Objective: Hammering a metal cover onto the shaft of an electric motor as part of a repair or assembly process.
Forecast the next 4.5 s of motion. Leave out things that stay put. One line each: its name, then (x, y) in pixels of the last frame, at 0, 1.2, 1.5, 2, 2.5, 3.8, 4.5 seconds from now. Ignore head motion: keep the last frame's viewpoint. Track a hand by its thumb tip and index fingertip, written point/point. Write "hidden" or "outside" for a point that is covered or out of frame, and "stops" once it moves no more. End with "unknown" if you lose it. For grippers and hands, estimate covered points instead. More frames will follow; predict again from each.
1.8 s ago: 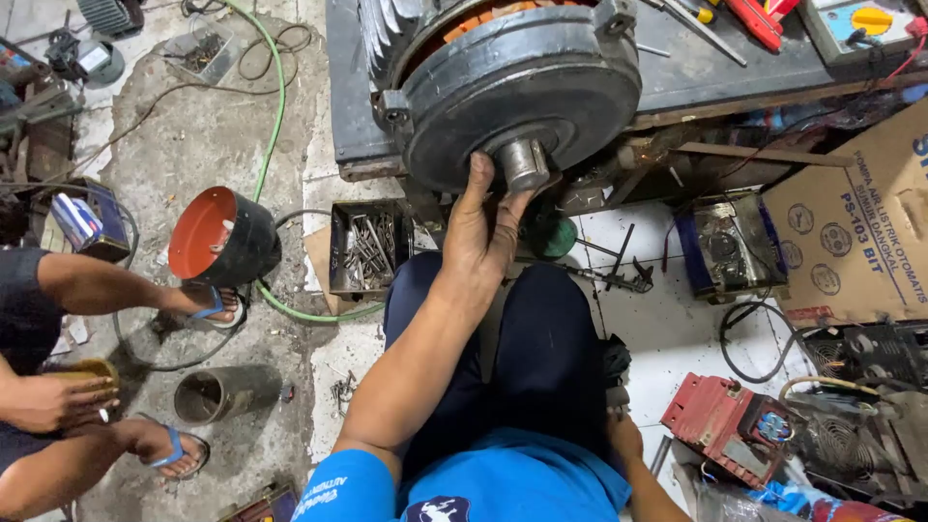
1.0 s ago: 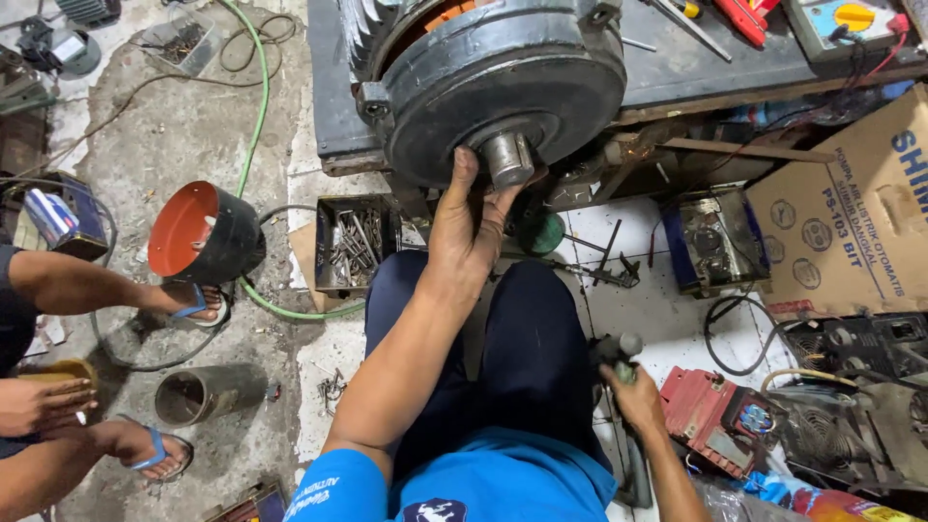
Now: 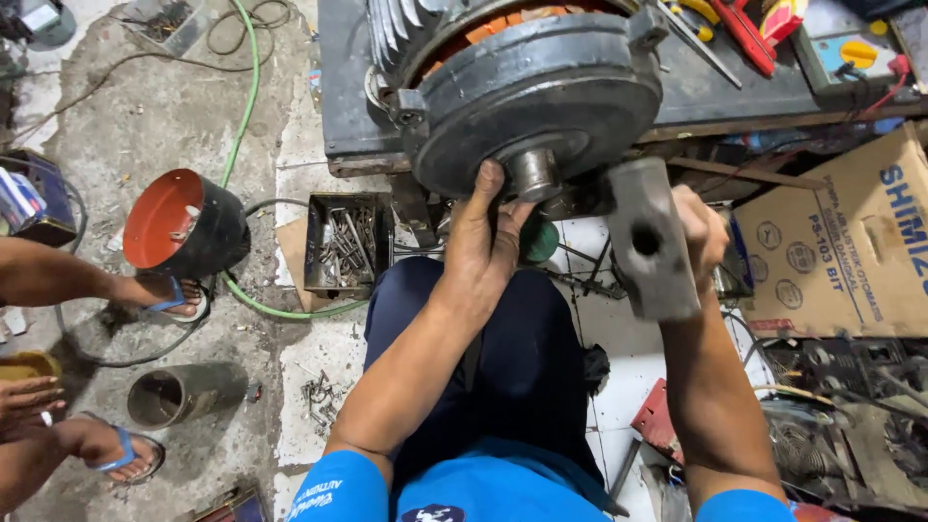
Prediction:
short sledgehammer with green handle: (650, 241) (540, 307) (483, 232) (480, 266) (498, 261) (533, 272) (636, 265)
left hand: (491, 159)/(494, 149) (401, 183)/(475, 145) (413, 181)/(482, 158) (413, 182)/(482, 164) (405, 173)/(477, 149) (406, 174)/(482, 142) (399, 173)/(483, 142)
right hand: (637, 212)/(655, 219) (577, 275)/(556, 255) (498, 247)/(512, 211) (492, 257)/(505, 226) (529, 252)/(530, 224) (534, 264)/(547, 242) (595, 232)/(625, 226)

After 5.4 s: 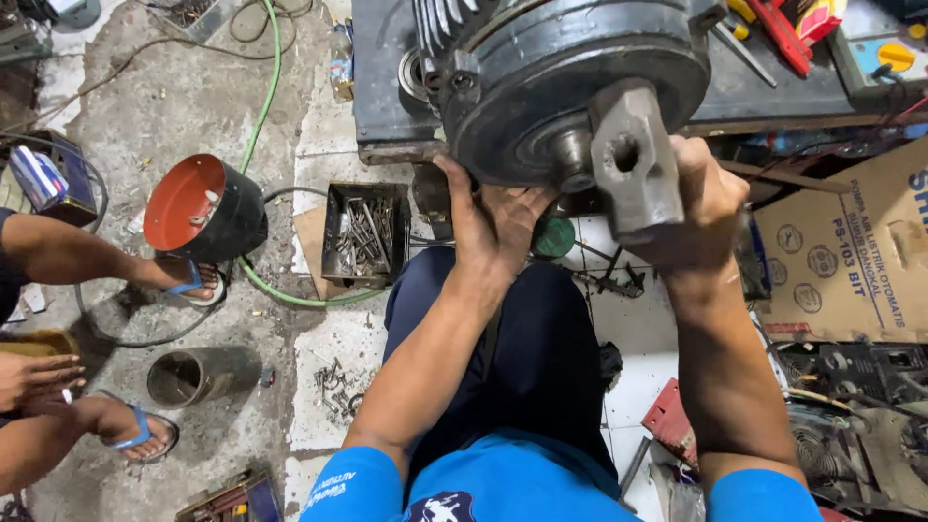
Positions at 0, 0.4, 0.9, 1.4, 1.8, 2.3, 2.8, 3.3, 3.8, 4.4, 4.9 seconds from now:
short sledgehammer with green handle: (632, 160) (521, 255) (559, 261) (677, 179) (676, 193) (574, 296) (518, 218) (655, 187) (679, 237) (611, 369) (609, 374)
left hand: (438, 160)/(510, 130) (446, 161)/(511, 136) (437, 161)/(501, 130) (440, 162)/(514, 129) (441, 165)/(515, 134) (440, 167)/(517, 136) (456, 177)/(515, 156) (440, 162)/(516, 127) (442, 170)/(526, 155) (493, 106)/(469, 57) (468, 139)/(444, 96)
right hand: (626, 181)/(657, 165) (539, 254)/(551, 234) (568, 277)/(567, 250) (637, 194)/(667, 182) (638, 192)/(659, 180) (603, 270)/(594, 253) (526, 242)/(542, 196) (626, 205)/(652, 190) (621, 239)/(649, 235) (601, 377)/(612, 381) (613, 395)/(609, 392)

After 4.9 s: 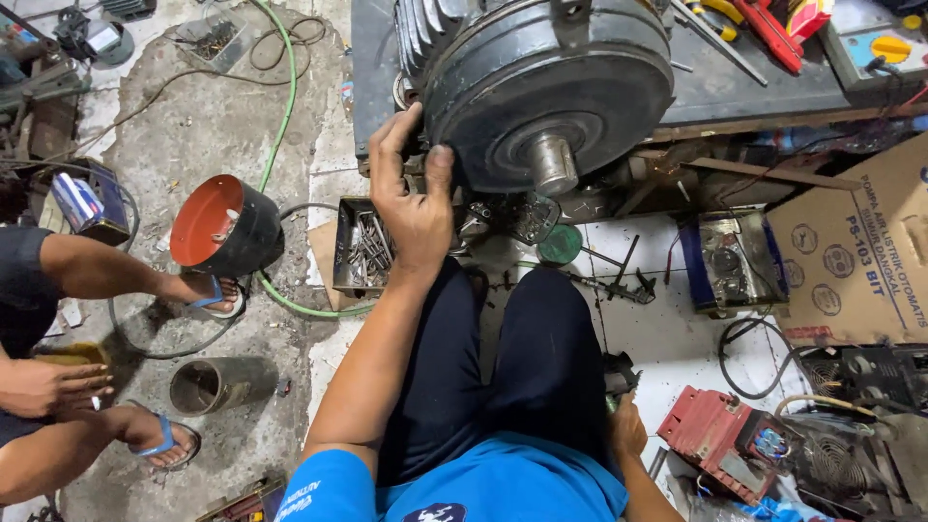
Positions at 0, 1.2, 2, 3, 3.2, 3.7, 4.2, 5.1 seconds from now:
short sledgehammer with green handle: (619, 381) (619, 378) (619, 378) (619, 378) (619, 378) (619, 378) (637, 348) (652, 241)
left hand: (440, 148)/(418, 109) (467, 149)/(411, 101) (470, 145)/(413, 96) (517, 157)/(431, 88) (516, 153)/(426, 98) (519, 155)/(421, 108) (521, 155)/(417, 104) (529, 144)/(446, 60)
right hand: (623, 402)/(620, 400) (634, 113)/(647, 70) (634, 126)/(641, 77) (609, 381)/(618, 396) (603, 436)/(602, 433) (599, 430)/(597, 434) (624, 397)/(629, 396) (625, 256)/(605, 254)

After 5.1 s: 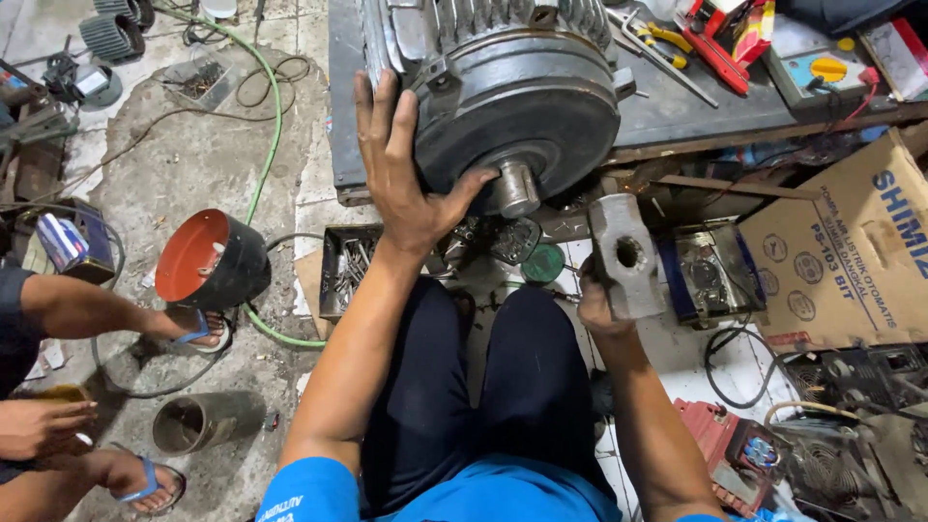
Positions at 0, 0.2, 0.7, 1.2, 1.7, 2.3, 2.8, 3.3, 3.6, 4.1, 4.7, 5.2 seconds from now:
short sledgehammer with green handle: (626, 257) (613, 253) (612, 224) (603, 210) (630, 250) (547, 292) (483, 267) (597, 281) (634, 219) (626, 203) (603, 325) (609, 401)
left hand: (493, 171)/(409, 99) (492, 172)/(411, 100) (491, 162)/(413, 99) (491, 164)/(411, 102) (482, 173)/(397, 110) (453, 143)/(404, 63) (477, 139)/(424, 58) (473, 144)/(422, 58) (473, 141)/(421, 58) (475, 143)/(422, 60) (464, 150)/(419, 66) (454, 157)/(396, 87)
right hand: (601, 272)/(582, 271) (589, 255)/(571, 246) (577, 246)/(621, 228) (573, 249)/(613, 225) (567, 281)/(604, 254) (527, 303)/(546, 278) (508, 298)/(518, 264) (620, 276)/(572, 264) (625, 265)/(589, 234) (579, 253)/(589, 208) (597, 360)/(615, 377) (612, 431)/(619, 435)

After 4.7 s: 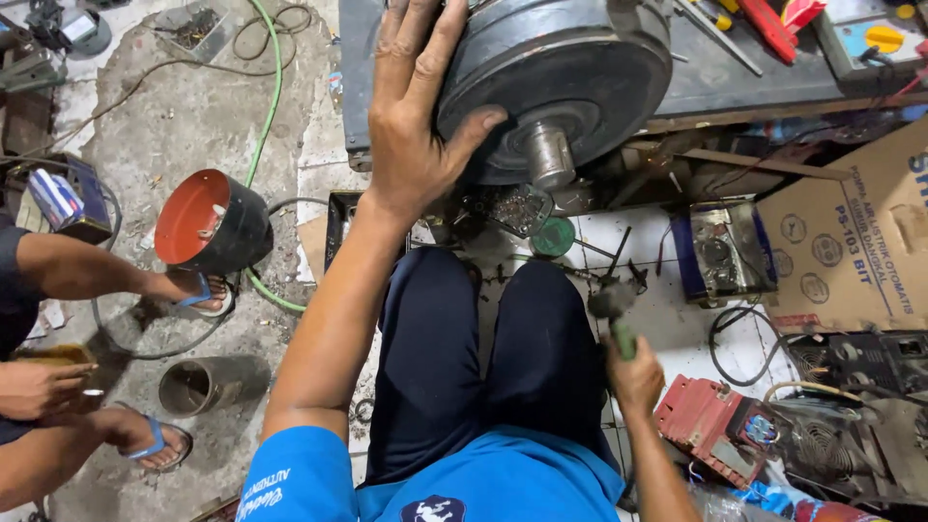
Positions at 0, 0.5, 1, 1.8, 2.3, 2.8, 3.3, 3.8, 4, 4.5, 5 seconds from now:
short sledgehammer with green handle: (613, 302) (612, 376) (612, 379) (612, 379) (612, 379) (627, 352) (657, 237) (673, 234) (633, 174) (631, 195) (641, 216)
left hand: (498, 110)/(453, 9) (484, 117)/(425, 32) (513, 91)/(459, 7) (468, 122)/(389, 50) (475, 84)/(448, 11) (518, 99)/outside (502, 103)/(460, 24) (492, 110)/(438, 45) (492, 113)/(440, 50) (483, 107)/(433, 49) (483, 109)/(432, 46)
right hand: (606, 336)/(623, 354) (614, 405)/(620, 409) (642, 173)/(645, 161) (606, 389)/(602, 396) (594, 406)/(596, 407) (608, 372)/(622, 384) (630, 265)/(659, 259) (624, 239)/(676, 228) (617, 211)/(663, 199) (614, 211)/(647, 201) (613, 217)/(634, 211)

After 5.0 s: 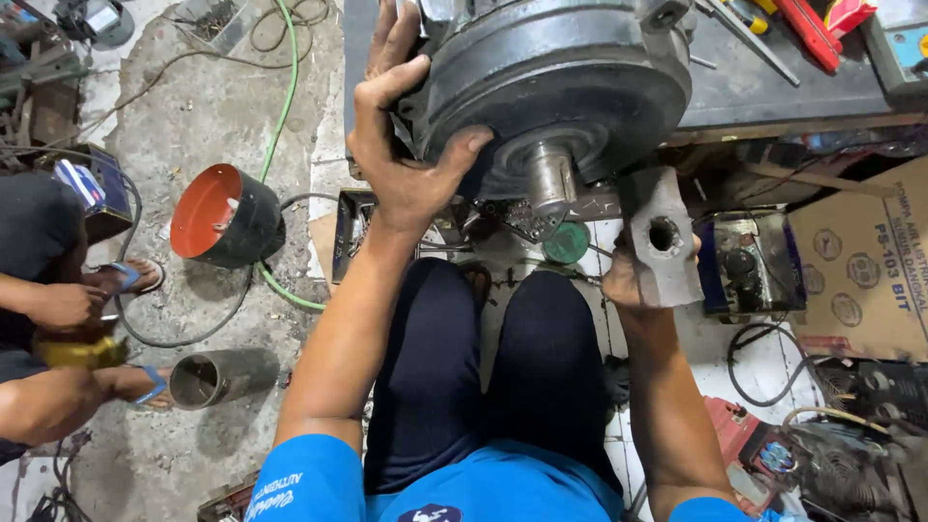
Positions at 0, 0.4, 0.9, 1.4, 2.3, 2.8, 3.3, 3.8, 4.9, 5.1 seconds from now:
short sledgehammer with green handle: (661, 236) (655, 211) (658, 223) (640, 284) (616, 401) stops
left hand: (481, 135)/(424, 66) (482, 135)/(426, 67) (487, 137)/(429, 67) (492, 139)/(431, 68) (357, 135)/(361, 110) (422, 167)/(462, 147) (476, 183)/(483, 171) (477, 180)/(479, 184) stops
right hand: (631, 233)/(654, 228) (634, 222)/(652, 217) (620, 232)/(659, 205) (621, 296)/(635, 299) (714, 205)/(705, 189) outside outside outside outside/(674, 10) outside/(683, 25)

